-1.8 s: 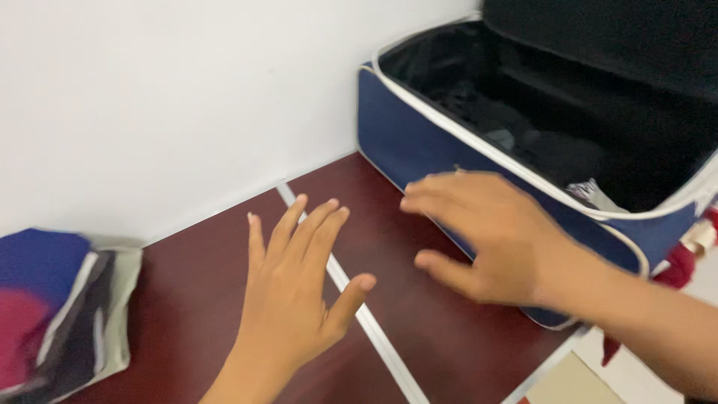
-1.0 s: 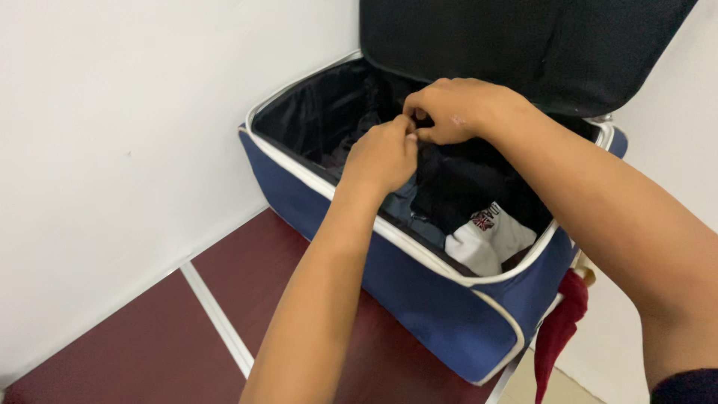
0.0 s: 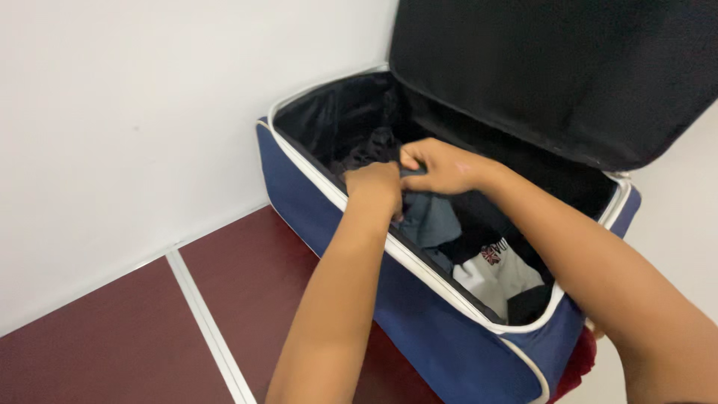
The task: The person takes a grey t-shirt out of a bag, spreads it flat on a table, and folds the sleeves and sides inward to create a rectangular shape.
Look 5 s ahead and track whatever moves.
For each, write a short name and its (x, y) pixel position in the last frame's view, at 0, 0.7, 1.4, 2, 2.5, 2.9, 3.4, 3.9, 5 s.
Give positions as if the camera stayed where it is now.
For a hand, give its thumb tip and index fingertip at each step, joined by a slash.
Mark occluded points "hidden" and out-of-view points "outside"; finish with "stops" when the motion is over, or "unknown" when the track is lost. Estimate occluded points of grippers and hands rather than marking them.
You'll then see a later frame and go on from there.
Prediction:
grey t-shirt with red lettering: (426, 215) (302, 142) (76, 274) outside outside outside outside outside outside
left hand: (398, 211)/(389, 174) (209, 82)/(165, 41) outside outside outside (34, 382)/outside outside outside (72, 386)/(69, 383)
right hand: (405, 188)/(425, 167) (346, 90)/(343, 78) (133, 120)/(142, 120) (159, 128)/(134, 97) (238, 375)/(188, 330) (166, 290)/(180, 258) (174, 266)/(187, 256) outside/(146, 400) (153, 366)/(139, 332)

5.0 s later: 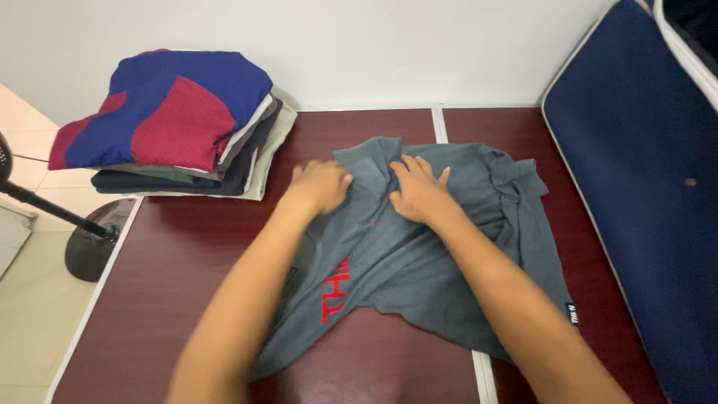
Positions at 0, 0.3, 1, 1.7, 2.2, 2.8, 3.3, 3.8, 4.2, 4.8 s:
grey t-shirt with red lettering: (409, 256) (405, 255) (413, 251) (383, 289) (357, 265) (378, 268) (405, 253) (383, 268) (402, 256) (400, 248)
left hand: (354, 176)/(347, 173) (402, 156)/(379, 136) (334, 172)/(312, 150) (279, 249)/(250, 218) (219, 222)/(187, 198) (351, 247)/(333, 204) (367, 232)/(356, 190) (297, 221)/(262, 193) (326, 177)/(310, 149) (313, 186)/(305, 164)
right hand: (395, 197)/(394, 166) (395, 198)/(398, 160) (494, 171)/(516, 147) (503, 181)/(527, 174) (472, 114)/(487, 98) (467, 193)/(468, 162) (506, 180)/(508, 151) (467, 189)/(480, 163) (480, 188)/(494, 158) (493, 183)/(507, 151)

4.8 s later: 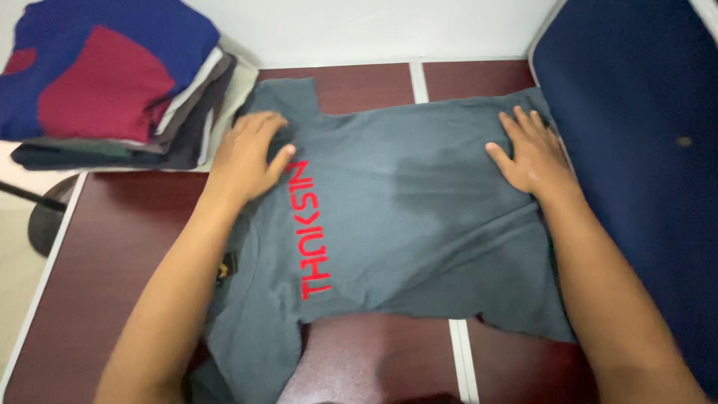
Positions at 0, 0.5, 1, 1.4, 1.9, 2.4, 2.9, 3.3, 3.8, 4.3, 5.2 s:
grey t-shirt with red lettering: (387, 219) (361, 229) (362, 239) (358, 247) (361, 237) (366, 242) (374, 230) (394, 217) (384, 241) (392, 254) (384, 251)
left hand: (290, 150)/(280, 124) (191, 354)/(163, 365) (238, 401)/(227, 355) outside (235, 340)/(235, 367) (191, 340)/(208, 326) (212, 366)/(177, 308) (300, 359)/(277, 277) (238, 323)/(232, 295) (287, 297)/(284, 230) (321, 146)/(291, 111)
right hand: (488, 147)/(505, 111) (296, 353)/(305, 332) (261, 365)/(255, 324) (251, 365)/(238, 297) (262, 370)/(221, 324) (300, 384)/(277, 367) outside/(299, 396) (525, 295)/(538, 243) (535, 369)/(537, 297) (505, 271)/(505, 221) (474, 143)/(508, 109)

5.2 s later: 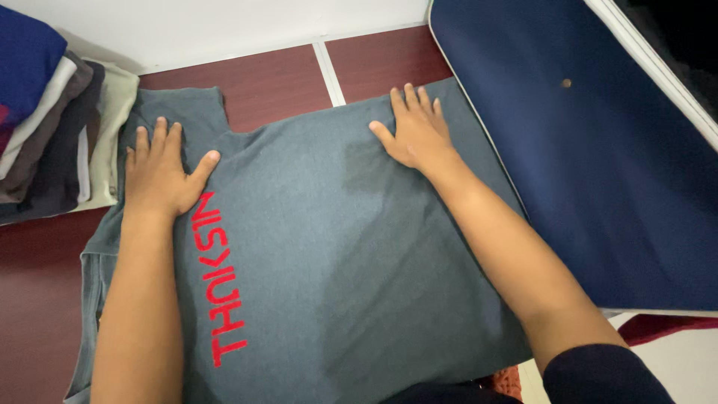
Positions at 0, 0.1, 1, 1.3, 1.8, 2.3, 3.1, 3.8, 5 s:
grey t-shirt with red lettering: (314, 252) (321, 251) (322, 250) (322, 246) (318, 253) (328, 243) stops
left hand: (217, 157)/(172, 123) (218, 157)/(173, 123) (192, 127)/(160, 118) (205, 108)/(205, 95) (188, 122)/(156, 91) (259, 170)/(232, 127) (204, 163)/(174, 124) (183, 173)/(126, 143) (203, 156)/(164, 123)
right hand: (378, 125)/(403, 86) (379, 126)/(400, 86) (396, 129)/(410, 90) (394, 128)/(409, 86) (392, 125)/(406, 86) (317, 167)/(328, 116) (395, 136)/(400, 98) (396, 133)/(402, 99) (377, 120)/(381, 82)

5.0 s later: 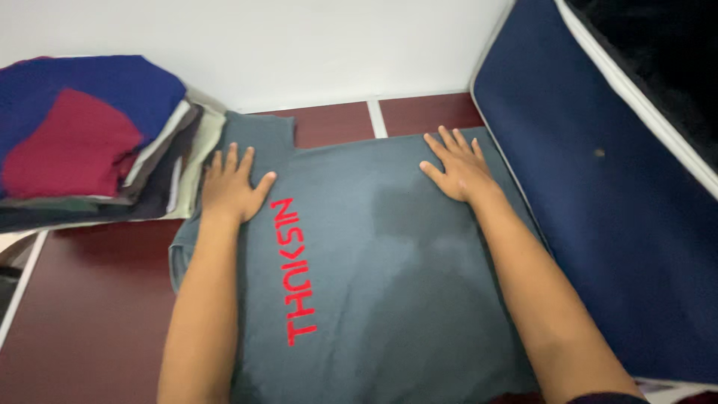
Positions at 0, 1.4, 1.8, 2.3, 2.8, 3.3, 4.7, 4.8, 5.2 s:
grey t-shirt with red lettering: (365, 264) (365, 264) (365, 264) (357, 267) (347, 283) (347, 332) (311, 272) (317, 264) (326, 262)
left hand: (273, 176)/(248, 147) (277, 179)/(254, 148) (281, 153)/(252, 144) (261, 138)/(261, 111) (235, 202)/(231, 184) (239, 355)/(221, 300) (433, 145)/(407, 155) (433, 154)/(411, 151) (469, 139)/(447, 145)
right hand: (423, 165)/(430, 134) (447, 154)/(462, 125) (446, 158)/(462, 132) (441, 164)/(459, 134) (465, 184)/(464, 163) (425, 275)/(440, 227) (438, 189)/(445, 177) (440, 190)/(445, 184) (441, 177)/(448, 177)

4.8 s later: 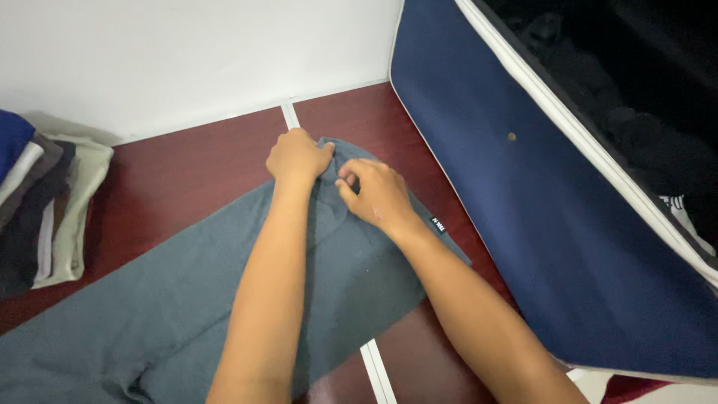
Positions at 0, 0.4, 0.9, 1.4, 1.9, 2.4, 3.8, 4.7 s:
grey t-shirt with red lettering: (219, 297) (222, 296) (220, 303) (229, 301) (204, 303) (210, 306) (218, 332) (198, 323)
left hand: (331, 146)/(309, 147) (360, 123)/(342, 133) (339, 139)/(326, 147) (349, 137)/(334, 136) (313, 156)/(306, 161) (319, 142)/(314, 146) (45, 357)/(4, 322) (316, 197)/(301, 180)
right hand: (340, 184)/(344, 176) (337, 171)/(347, 168) (371, 182)/(382, 181) (380, 171)/(392, 171) (360, 164)/(371, 154) (342, 133)/(348, 131) (309, 195)/(306, 156) (383, 165)/(397, 164)

